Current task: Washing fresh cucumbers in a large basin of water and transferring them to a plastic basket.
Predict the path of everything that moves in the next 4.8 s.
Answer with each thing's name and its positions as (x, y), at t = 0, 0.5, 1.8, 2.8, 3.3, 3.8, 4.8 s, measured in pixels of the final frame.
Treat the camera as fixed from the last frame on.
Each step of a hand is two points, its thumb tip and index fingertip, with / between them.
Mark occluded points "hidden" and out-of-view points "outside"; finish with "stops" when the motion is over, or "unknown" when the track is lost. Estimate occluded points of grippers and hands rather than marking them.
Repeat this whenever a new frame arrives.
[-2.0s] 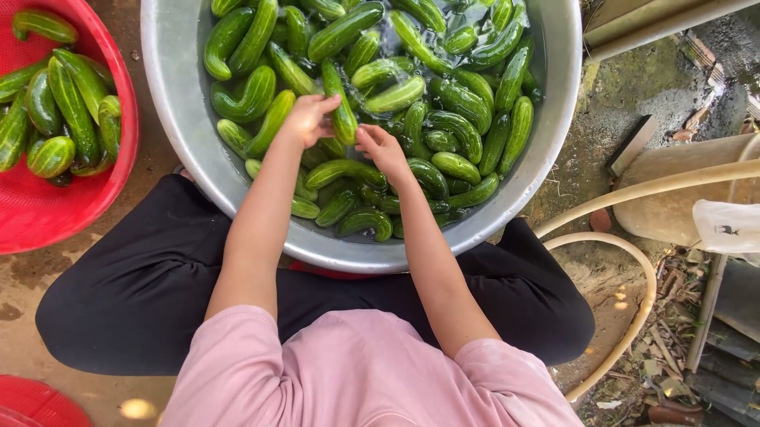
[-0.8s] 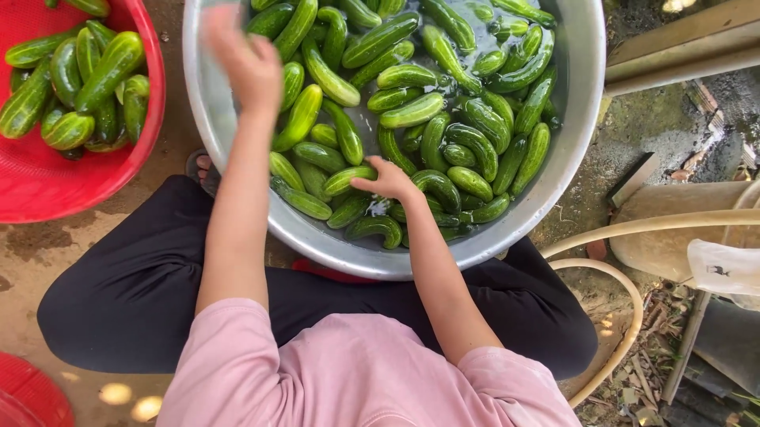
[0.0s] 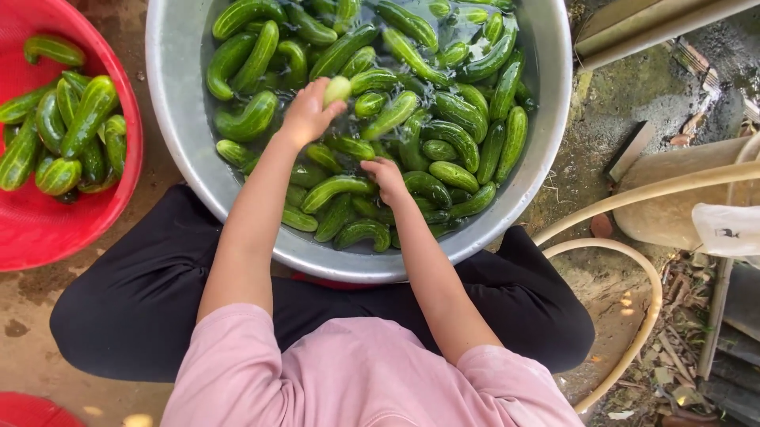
curved cucumber with a pale end: (332, 94) (357, 114) (347, 153) (386, 133) (388, 125) (390, 129) (346, 134)
left hand: (343, 108)/(328, 87) (341, 96)/(361, 107) (328, 108)/(342, 130) (367, 122)/(382, 120) (368, 126)/(378, 115) (376, 131)/(382, 113) (364, 143)/(339, 138)
right hand: (357, 161)/(363, 162) (348, 137)/(367, 110) (347, 132)/(339, 126) (410, 112)/(397, 109) (378, 125)/(391, 101) (412, 108)/(396, 110) (351, 182)/(363, 168)

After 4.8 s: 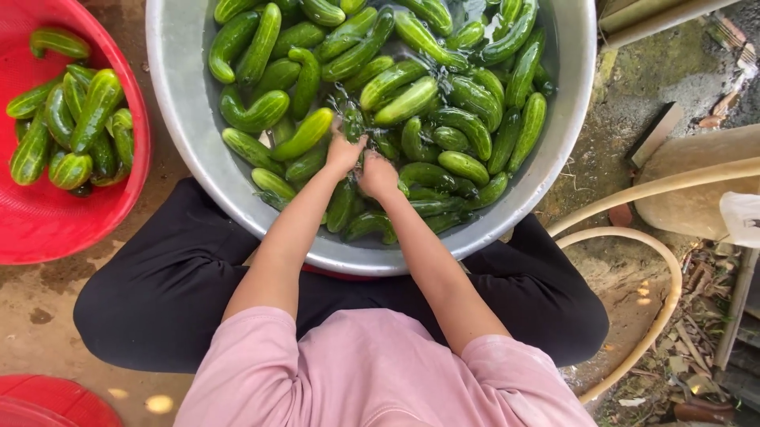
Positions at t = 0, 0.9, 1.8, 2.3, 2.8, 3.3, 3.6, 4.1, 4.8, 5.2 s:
curved cucumber with a pale end: (350, 123) (345, 134) (343, 130) (358, 117) (191, 37) (61, 109) (32, 57) stops
slender dark green cucumber: hidden hidden hidden hidden hidden hidden (87, 129) (92, 106) (6, 94) outside
left hand: (369, 132)/(344, 127) (344, 97)/(348, 92) (345, 103)/(340, 96) (343, 77)/(344, 82) (145, 48)/(153, 44) (72, 119)/(56, 128) (149, 134)/(106, 72) (161, 101)/(136, 82) outside/(5, 77) outside
right hand: (356, 173)/(369, 158) (348, 167)/(352, 157) (356, 166)/(351, 139) (371, 142)/(369, 125) (394, 120)/(389, 114) (389, 125)/(384, 122) (394, 121)/(389, 119) (405, 129)/(401, 127) (406, 136)/(402, 133) (411, 136)/(407, 134)

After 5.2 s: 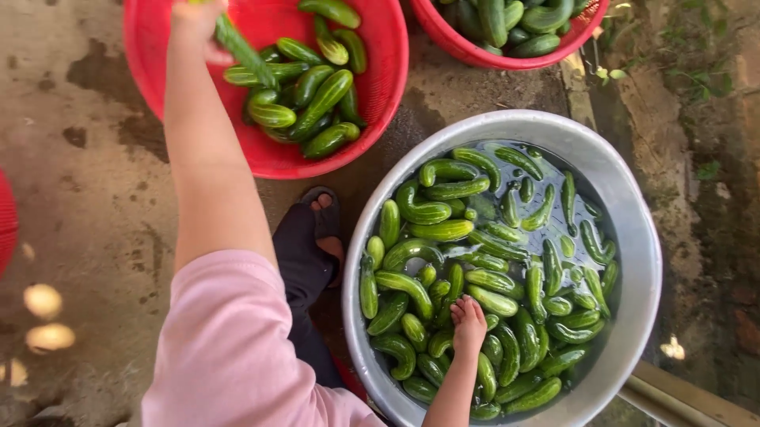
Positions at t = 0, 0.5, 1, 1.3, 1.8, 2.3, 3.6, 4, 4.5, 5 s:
slender dark green cucumber: (242, 50) (264, 113) stops
yellowish-green cucumber: (442, 230) (442, 230) (460, 207) (441, 210) (493, 238) (486, 269) (449, 269) (481, 266) (507, 277) (471, 267)
left hand: (223, 4)/(224, 16) (266, 40)/(223, 21) (454, 211)/(458, 193) (430, 217)/(441, 197) (498, 207)/(481, 199) (485, 271)/(480, 241) (446, 265)/(439, 239) (483, 262)/(483, 242) (524, 244)/(508, 259) (477, 235)/(467, 227)
right hand: (470, 300)/(465, 295) (447, 296)/(454, 294) (429, 279)/(442, 283) (425, 268)/(429, 276) (443, 258)/(476, 257) (436, 269)/(443, 273) (427, 275)/(433, 281) (438, 267)/(449, 272) (454, 265)/(470, 264) (452, 268)/(452, 263)

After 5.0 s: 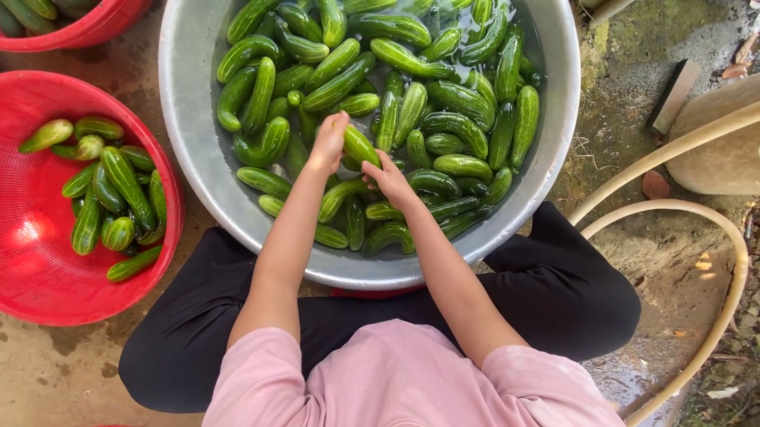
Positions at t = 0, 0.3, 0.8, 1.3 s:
yellowish-green cucumber: (360, 147) (358, 157) (356, 154) (359, 125)
left hand: (346, 111)/(343, 113) (366, 143)/(340, 129) (359, 133)/(338, 130) (370, 124)/(343, 85)
right hand: (362, 161)/(366, 152) (357, 174)/(371, 169) (359, 178)/(371, 164) (359, 161)/(377, 127)

